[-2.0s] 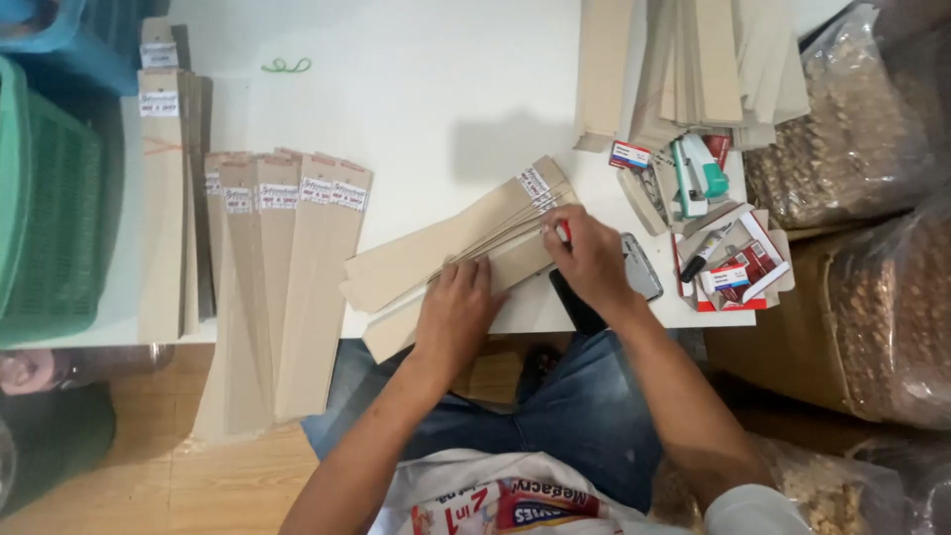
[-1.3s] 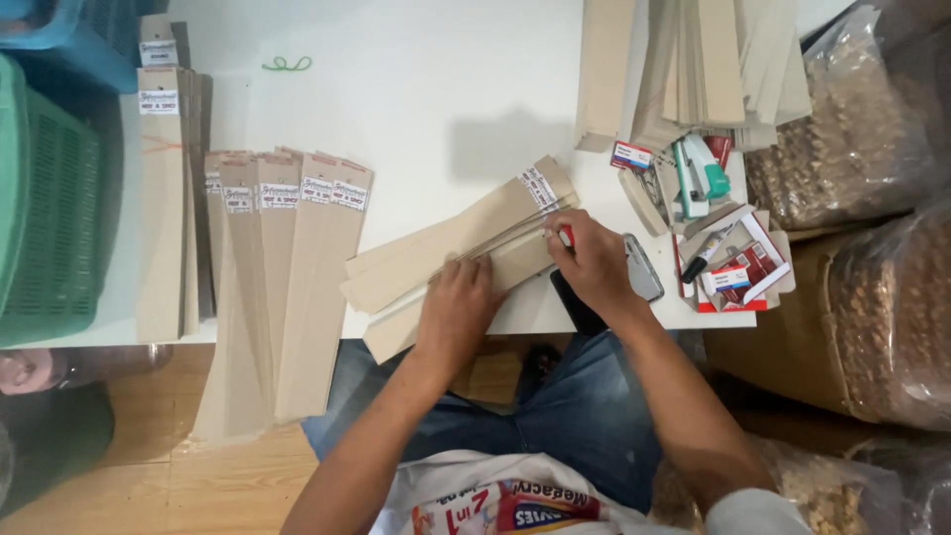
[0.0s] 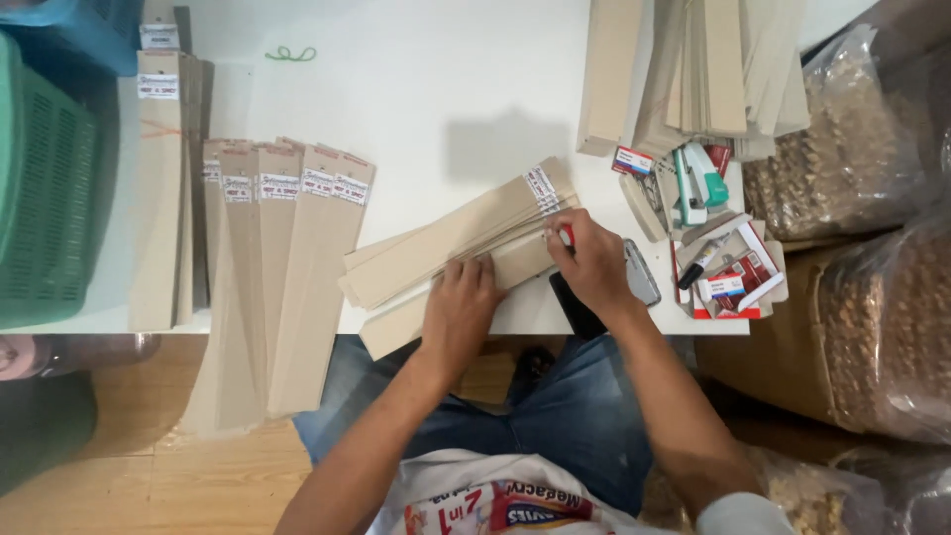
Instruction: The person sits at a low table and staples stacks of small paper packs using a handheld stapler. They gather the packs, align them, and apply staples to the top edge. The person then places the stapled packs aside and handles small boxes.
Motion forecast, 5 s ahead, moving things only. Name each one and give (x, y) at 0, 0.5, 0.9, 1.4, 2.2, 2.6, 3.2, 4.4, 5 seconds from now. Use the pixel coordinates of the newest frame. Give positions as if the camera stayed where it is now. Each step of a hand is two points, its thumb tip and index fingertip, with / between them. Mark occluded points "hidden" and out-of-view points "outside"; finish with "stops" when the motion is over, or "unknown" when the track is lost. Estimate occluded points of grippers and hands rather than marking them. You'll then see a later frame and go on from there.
small red and white stamp: (566, 235) (584, 250) (597, 290) (579, 244) (604, 272) (559, 234) (577, 248) (597, 284) (609, 258)
left hand: (503, 296)/(486, 262) (507, 263)/(488, 220) (507, 294)/(486, 258) (505, 290)/(482, 258) (504, 288)/(479, 258) (509, 293)/(482, 251) (501, 271)/(478, 229) (498, 265)/(476, 227) (498, 296)/(477, 257)
right hand: (548, 229)/(558, 231) (561, 239)/(573, 239) (579, 279)/(588, 282) (557, 237)/(570, 231) (579, 261)/(593, 259) (542, 229)/(550, 229) (554, 239)/(564, 237) (576, 276)/(588, 275) (583, 247)/(597, 250)

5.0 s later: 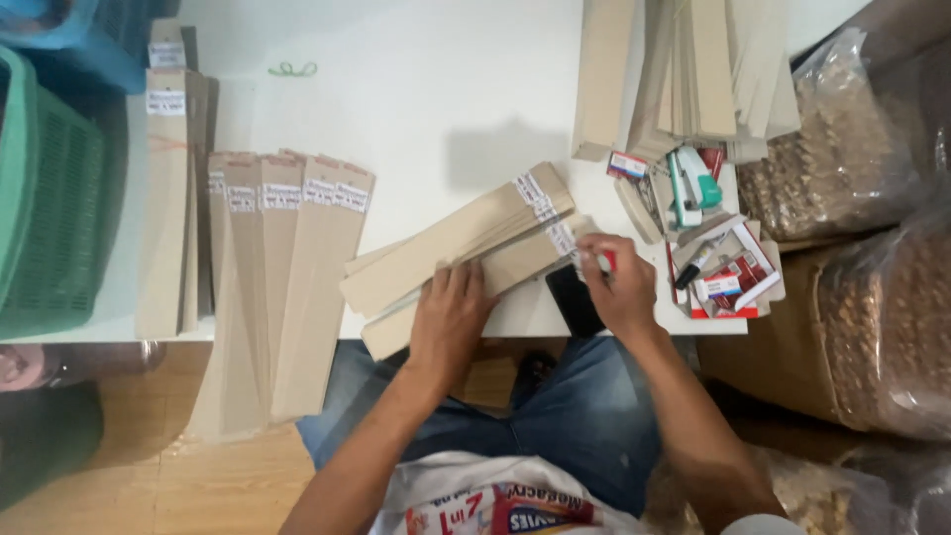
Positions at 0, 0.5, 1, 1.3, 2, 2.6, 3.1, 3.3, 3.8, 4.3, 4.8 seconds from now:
small red and white stamp: (605, 262) (593, 292) (597, 291) (571, 245) (675, 272) (651, 290) hidden hidden hidden hidden hidden
ink pad tin with hinged lid: (593, 294) (593, 294) (593, 294) (593, 294) (593, 294) (577, 298) (571, 291) (572, 293) (638, 281) (642, 292) (631, 311)
left hand: (496, 301)/(475, 263) (503, 301)/(488, 258) (498, 302)/(481, 268) (498, 301)/(481, 269) (512, 310)/(504, 280) (518, 331)/(520, 293) (484, 319)/(481, 282) stops
right hand: (578, 251)/(593, 253) (574, 284)/(582, 284) (579, 285)/(588, 282) (552, 236)/(561, 239) (654, 258)/(663, 255) (626, 274)/(638, 283) (559, 313)/(590, 294) (563, 312)/(588, 292) (626, 295)/(656, 272) (630, 307)/(655, 285) (616, 329)/(646, 302)

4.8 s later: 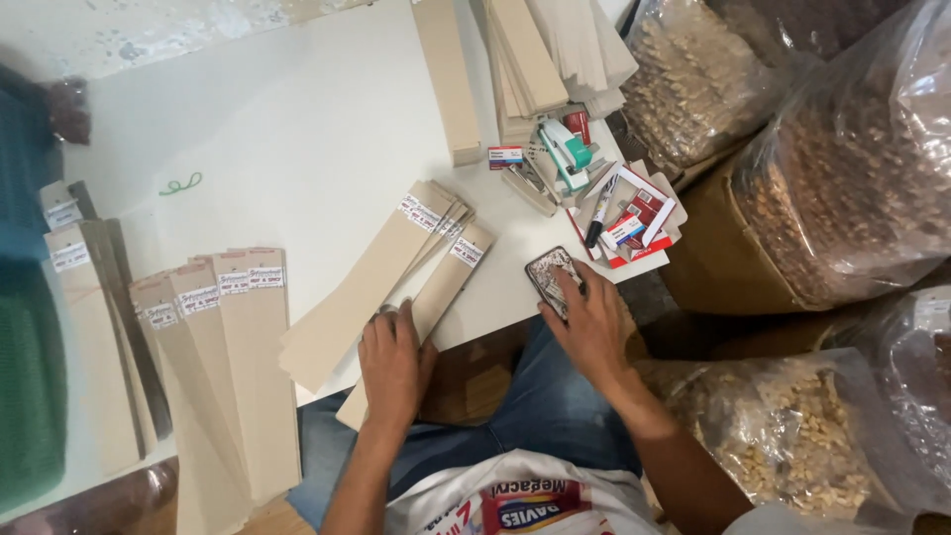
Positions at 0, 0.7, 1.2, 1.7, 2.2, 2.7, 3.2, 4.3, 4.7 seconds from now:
neat bundle of labelled cardboard strips: (419, 324) (419, 324) (419, 324) (425, 325) (448, 366) (402, 320) (297, 364) (250, 421) (229, 401)
ink pad tin with hinged lid: (559, 281) (630, 318) hidden hidden hidden hidden hidden hidden hidden
green rubber band: (181, 184) (181, 184) (181, 184) (181, 184) (181, 184) (181, 184) (181, 184) (208, 185) (252, 307)
left hand: (426, 341)/(406, 305) (424, 340)/(405, 300) (426, 339)/(405, 300) (433, 358)/(411, 308) (453, 409)/(432, 361) (405, 349)/(383, 315) (284, 336)/(276, 323) (239, 402)/(252, 380) (206, 382)/(214, 355)
right hand: (543, 303)/(556, 270) (619, 332)/(637, 303) (616, 272)/(620, 253) (626, 305)/(631, 299) (460, 353)/(470, 328) (444, 361)/(447, 321) (393, 369)/(388, 362) (233, 194)/(227, 188) (250, 325)/(256, 316)

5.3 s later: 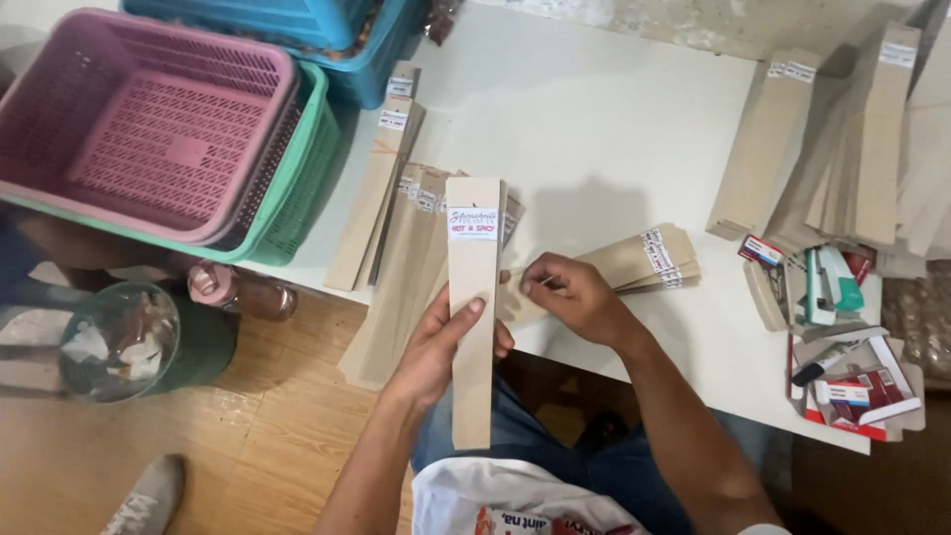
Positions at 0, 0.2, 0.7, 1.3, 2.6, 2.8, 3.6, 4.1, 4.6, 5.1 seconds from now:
fanned stack of labelled cardboard strips: (602, 275) (602, 275) (602, 275) (602, 275) (602, 275) (602, 275) (602, 275) (619, 273) (578, 315) (565, 353)
neat bundle of labelled cardboard strips: (474, 312) (497, 315) (476, 299) (522, 323) (445, 331) (449, 302) (343, 198) (356, 202) stops
green rubber band: (525, 288) (527, 294) (542, 280) (597, 248) (450, 300) (451, 257) (365, 163) (382, 169) hidden hidden
green and white stapler: (831, 282) (831, 282) (831, 282) (831, 282) (831, 282) (831, 282) (831, 282) (831, 282) (823, 282) (710, 330)
left hand: (478, 301)/(491, 285) (502, 302)/(511, 279) (482, 285)/(486, 275) (513, 344)/(516, 324) (456, 304)/(453, 298) (463, 287)/(442, 252) (367, 219)/(355, 197) (569, 300)/(573, 251) (559, 353)/(555, 301) (538, 396)/(523, 378)
right hand: (525, 284)/(522, 286) (521, 289)/(517, 290) (600, 265)/(592, 273) (681, 248)/(624, 221) (521, 352)/(517, 358) (441, 388)/(446, 344) (569, 407)/(569, 375) (742, 358)/(748, 352) (832, 283)/(838, 262) (722, 330)/(717, 309)

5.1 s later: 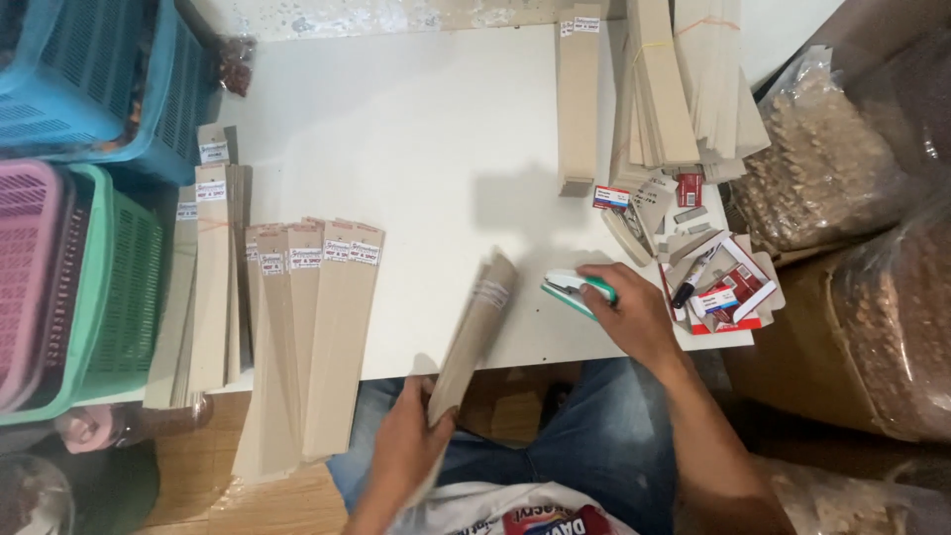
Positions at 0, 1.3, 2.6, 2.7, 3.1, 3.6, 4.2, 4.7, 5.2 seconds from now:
fanned stack of labelled cardboard strips: (459, 364) (487, 371) (466, 378) (467, 378) (463, 378) (461, 379) (452, 373) stops
green and white stapler: (578, 293) (523, 264) (499, 266) (500, 267) (491, 261) (490, 263) (476, 260) (481, 256) (469, 261)
left hand: (452, 414)/(433, 402) (497, 372)/(495, 345) (483, 380)/(460, 349) (481, 380)/(468, 352) (473, 367)/(460, 349) (477, 372)/(462, 356) (470, 372)/(453, 356) (460, 375)/(456, 358) (471, 369)/(452, 357)
right hand: (587, 289)/(580, 270) (537, 257)/(527, 236) (500, 223)/(490, 243) (501, 222)/(501, 252) (489, 220)/(488, 226) (491, 223)/(479, 234) (479, 219)/(483, 217) (478, 214)/(478, 240) (466, 218)/(459, 239)

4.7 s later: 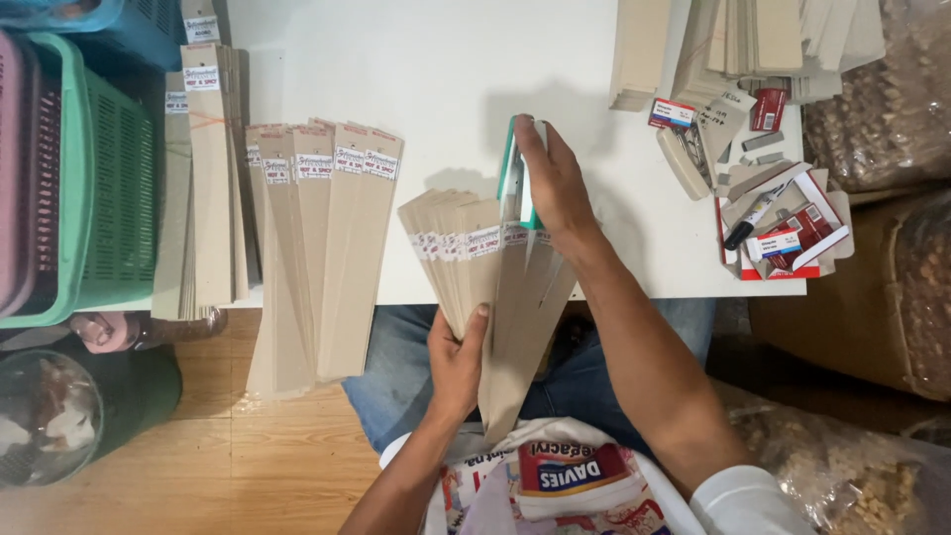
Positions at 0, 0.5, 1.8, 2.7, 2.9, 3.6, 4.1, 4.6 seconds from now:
green and white stapler: (520, 172) (505, 178) (513, 174) (520, 170) (507, 174) (496, 173) stops
right hand: (523, 120)/(517, 153) (508, 123)/(494, 151) (517, 118)/(502, 149) (518, 115)/(515, 154) (504, 113)/(493, 146) (494, 114)/(484, 128) (492, 114)/(488, 156) (491, 108)/(484, 148)

